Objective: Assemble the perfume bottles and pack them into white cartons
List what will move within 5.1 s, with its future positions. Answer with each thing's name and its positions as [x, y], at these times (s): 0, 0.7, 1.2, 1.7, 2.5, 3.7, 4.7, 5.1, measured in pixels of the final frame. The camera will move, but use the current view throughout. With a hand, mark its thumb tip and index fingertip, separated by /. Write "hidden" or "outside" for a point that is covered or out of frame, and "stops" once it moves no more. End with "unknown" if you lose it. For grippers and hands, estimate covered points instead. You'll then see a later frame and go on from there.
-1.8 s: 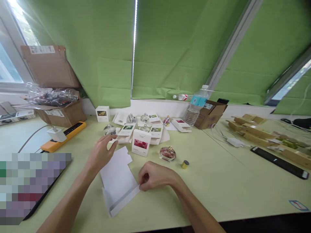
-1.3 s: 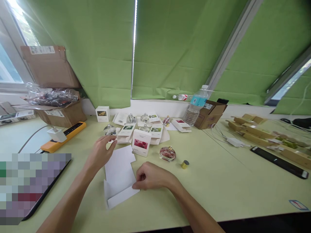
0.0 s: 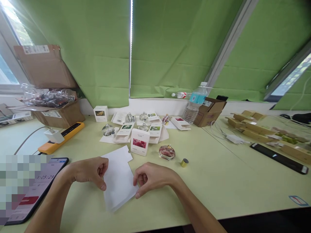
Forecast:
white folded cardboard insert: [119, 178] [120, 177] [118, 177] [116, 175] [116, 175] [125, 179] stops
left hand: [103, 190]/[101, 176] [115, 173]/[106, 170] [110, 152]/[106, 152] [112, 151]/[108, 155] [115, 153]/[113, 163] [121, 170]/[122, 169] [125, 172]/[115, 175] [126, 172]/[115, 176]
right hand: [139, 202]/[135, 188] [138, 200]/[136, 187] [137, 196]/[135, 187] [135, 185]/[136, 183] [139, 179]/[136, 178] [139, 174]/[137, 174] [145, 168]/[148, 177] [138, 170]/[146, 183]

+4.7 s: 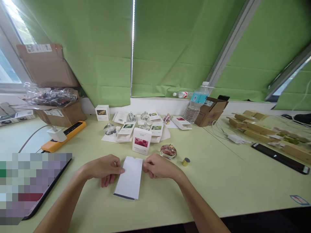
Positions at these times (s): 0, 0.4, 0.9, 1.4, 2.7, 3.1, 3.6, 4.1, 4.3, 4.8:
white folded cardboard insert: [129, 177] [129, 178] [129, 176] [131, 173] [133, 157] [134, 158] [134, 159] [135, 161] stops
left hand: [127, 171]/[117, 173] [128, 170]/[118, 174] [129, 166]/[119, 173] [128, 166]/[121, 167] [128, 160]/[128, 154] [129, 161]/[128, 156] [129, 162]/[129, 155] [130, 163]/[130, 157] [129, 159]/[130, 156] [122, 140]/[130, 144]
right hand: [146, 167]/[150, 176] [140, 169]/[148, 181] [141, 171]/[149, 180] [141, 167]/[147, 175] [141, 163]/[140, 158] [141, 166]/[139, 159] [140, 167]/[138, 159] [141, 168]/[139, 158] [147, 150]/[142, 153] [154, 139]/[152, 134]

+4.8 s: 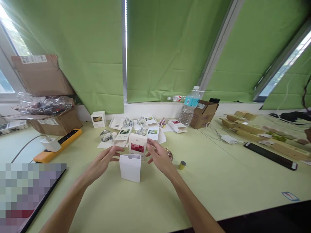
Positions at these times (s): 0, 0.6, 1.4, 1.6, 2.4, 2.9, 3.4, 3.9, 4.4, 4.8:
white folded cardboard insert: [130, 168] [130, 168] [130, 168] [129, 168] [135, 184] stops
white perfume carton with red picture: [138, 145] [131, 147] [130, 145] [128, 146] [128, 148] [128, 150] [126, 149] [125, 151] [125, 149] [125, 149]
left hand: [117, 147]/[125, 150] [116, 146]/[128, 148] [117, 145]/[129, 147] [123, 149]/[127, 148] [124, 150]/[126, 148] [128, 157]/[125, 149] [124, 153]/[122, 148] [122, 156]/[122, 150] [116, 161]/[109, 172] [126, 176]/[118, 188]
right hand: [148, 144]/[147, 139] [144, 149]/[139, 156] [143, 150]/[133, 154] [144, 150]/[130, 154] [135, 173]/[132, 166] [138, 165]/[137, 162] [141, 160]/[140, 159] [141, 161]/[140, 160] [140, 164]/[144, 172] [138, 169]/[149, 177]

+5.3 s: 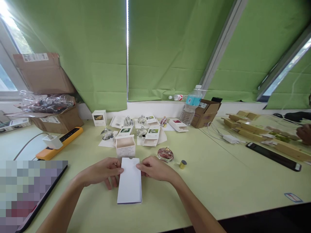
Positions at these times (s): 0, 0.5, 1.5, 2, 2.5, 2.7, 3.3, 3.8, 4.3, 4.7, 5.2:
white folded cardboard insert: [130, 181] [131, 173] [132, 167] [132, 168] [132, 167] [132, 166] [134, 155] [136, 148] [130, 133] [132, 136] [133, 137]
white perfume carton with red picture: [125, 148] [125, 148] [125, 148] [125, 148] [125, 144] [123, 145] [117, 146] [116, 152] [122, 156] [124, 156] [128, 157]
left hand: [125, 169]/[122, 174] [124, 166]/[121, 167] [125, 168]/[129, 159] [117, 149]/[115, 151] [122, 151]/[122, 140] [121, 149]/[121, 141] [122, 148]/[121, 141] [121, 150]/[121, 142] [123, 150]/[122, 141] stops
right hand: [138, 166]/[147, 176] [139, 169]/[141, 169] [138, 168]/[137, 164] [138, 167]/[135, 162] [139, 163]/[136, 161] [140, 162]/[136, 160] [143, 152]/[140, 150] [147, 143]/[144, 141] [139, 131]/[138, 131] [141, 134]/[140, 131] [141, 135]/[140, 132]

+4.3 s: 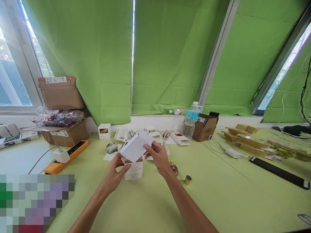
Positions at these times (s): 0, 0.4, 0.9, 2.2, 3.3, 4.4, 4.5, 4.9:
white folded cardboard insert: [137, 147] [138, 150] [140, 151] [140, 153] [139, 156] [138, 158] stops
white perfume carton with red picture: [133, 169] [134, 170] [137, 170] [140, 170] stops
right hand: [146, 145]/[144, 145] [147, 148]/[145, 145] [148, 149]/[146, 146] [148, 151]/[146, 144] [147, 154]/[145, 151] [144, 158]/[141, 158] [144, 159]/[141, 159] [143, 161]/[139, 161]

